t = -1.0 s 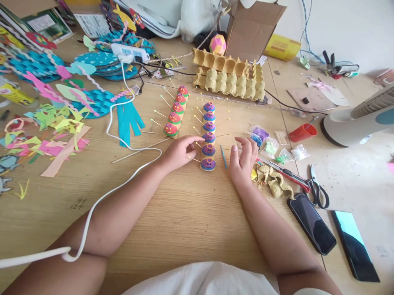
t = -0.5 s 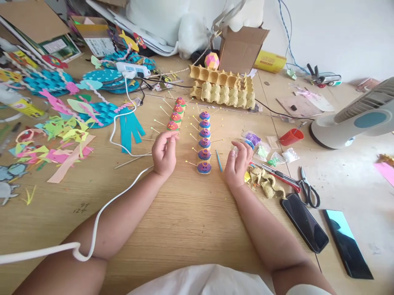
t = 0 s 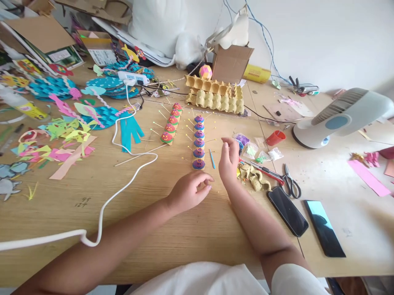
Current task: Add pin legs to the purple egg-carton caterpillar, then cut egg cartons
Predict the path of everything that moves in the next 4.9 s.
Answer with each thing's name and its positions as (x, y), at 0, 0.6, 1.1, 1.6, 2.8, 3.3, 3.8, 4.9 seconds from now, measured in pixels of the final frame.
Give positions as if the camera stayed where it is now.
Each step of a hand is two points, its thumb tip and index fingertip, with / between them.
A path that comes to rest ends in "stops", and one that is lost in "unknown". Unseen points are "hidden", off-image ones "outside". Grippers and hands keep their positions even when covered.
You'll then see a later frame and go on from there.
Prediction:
toothpick pin with yellow tip: (208, 183) (213, 188) (214, 188) (214, 189) (213, 180) stops
right hand: (224, 144)/(220, 140) (289, 135)/(287, 134) unknown

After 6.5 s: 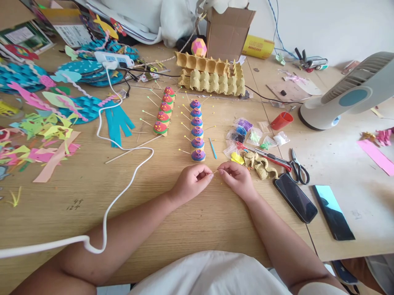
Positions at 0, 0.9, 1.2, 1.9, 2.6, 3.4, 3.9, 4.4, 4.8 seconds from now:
small plastic bag of yellow clay: (236, 156) (236, 156) (236, 156) (236, 156) (225, 159) (219, 169) (219, 170) (219, 170) (215, 167)
left hand: (212, 175)/(210, 179) (212, 175)/(210, 178) (212, 176)/(211, 178) (210, 179)/(209, 183) (209, 170)/(212, 168) (209, 170)/(210, 165) (210, 171)/(212, 164) (213, 174)/(212, 168) (212, 176)/(209, 174)
right hand: (219, 169)/(218, 171) (219, 170)/(218, 172) (219, 169)/(219, 172) (236, 157)/(238, 151) (224, 163)/(226, 152) (218, 171)/(215, 163) (217, 172)/(214, 165) (211, 182)/(219, 179) (219, 177)/(219, 179)

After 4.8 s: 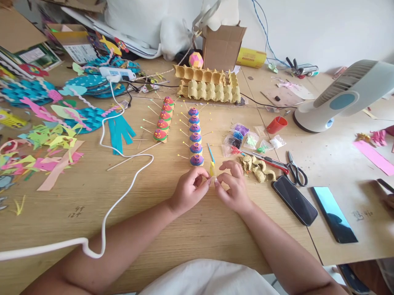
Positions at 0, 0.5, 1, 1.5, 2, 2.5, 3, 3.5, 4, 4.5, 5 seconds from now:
small plastic bag of yellow clay: (212, 171) (218, 176) (218, 179) (216, 180) (220, 173) (219, 173) (221, 170) (219, 176) (213, 183) (215, 183) (224, 176)
left hand: (210, 180)/(207, 178) (208, 175)/(208, 175) (210, 178)/(211, 178) (208, 177)/(210, 177) (205, 169)/(207, 171) (207, 172)/(202, 174) (206, 172)/(206, 172) (208, 175)/(207, 174) (208, 178)/(207, 178) (207, 177)/(205, 178) (210, 178)/(208, 178)
right hand: (216, 181)/(217, 183) (217, 175)/(217, 173) (216, 178)/(218, 180) (215, 179)/(216, 180) (222, 170)/(224, 167) (221, 172)/(220, 166) (221, 171)/(220, 164) (219, 174)/(222, 170) (216, 176)/(217, 177) (219, 175)/(221, 179) (223, 168)/(225, 168)

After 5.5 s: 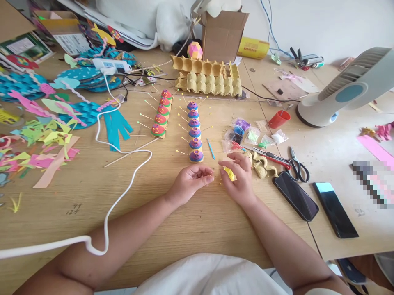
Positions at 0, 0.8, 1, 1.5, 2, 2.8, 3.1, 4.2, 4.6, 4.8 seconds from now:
small plastic bag of yellow clay: (228, 172) (229, 174) (227, 177) (227, 172) (229, 171) (227, 173) (226, 174) (224, 180) stops
left hand: (214, 177)/(212, 173) (205, 168)/(210, 176) (208, 171)/(209, 180) (214, 178)/(212, 183) (208, 175)/(211, 172) (208, 172)/(209, 169) (207, 171)/(210, 170) (211, 175)/(212, 175) stops
right hand: (222, 170)/(218, 164) (224, 171)/(218, 167) (219, 176)/(214, 171) (212, 181)/(209, 178) (234, 161)/(233, 166) (226, 163)/(225, 168) (225, 164)/(223, 164) (223, 166)/(217, 171) (222, 168)/(214, 172) (221, 169)/(213, 171)

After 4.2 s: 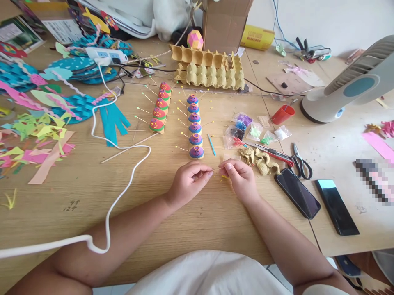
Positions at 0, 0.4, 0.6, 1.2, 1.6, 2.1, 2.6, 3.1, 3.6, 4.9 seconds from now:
right hand: (225, 163)/(218, 168) (223, 165)/(215, 169) (223, 166)/(214, 168) (222, 167)/(216, 166) (223, 167)/(217, 165) (224, 169)/(218, 168) (221, 169)/(219, 166) (222, 168)/(220, 171) (224, 164)/(219, 171) (219, 171)/(217, 171)

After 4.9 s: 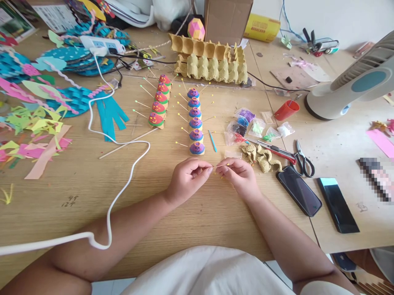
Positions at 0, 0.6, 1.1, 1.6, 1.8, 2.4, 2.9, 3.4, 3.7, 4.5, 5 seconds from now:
small plastic bag of yellow clay: (225, 176) (227, 174) (227, 173) (233, 160) stops
red utility knife: (276, 150) (276, 150) (276, 150) (269, 145) (271, 146) (246, 158) (223, 169) (231, 166) (223, 171) stops
right hand: (220, 168)/(219, 168) (220, 170)/(222, 171) (214, 175)/(216, 176) (274, 148)/(270, 142) (271, 148)/(270, 143) (242, 163)/(245, 154) (225, 172)/(225, 169) (230, 170)/(228, 167) (225, 174)/(224, 172) stops

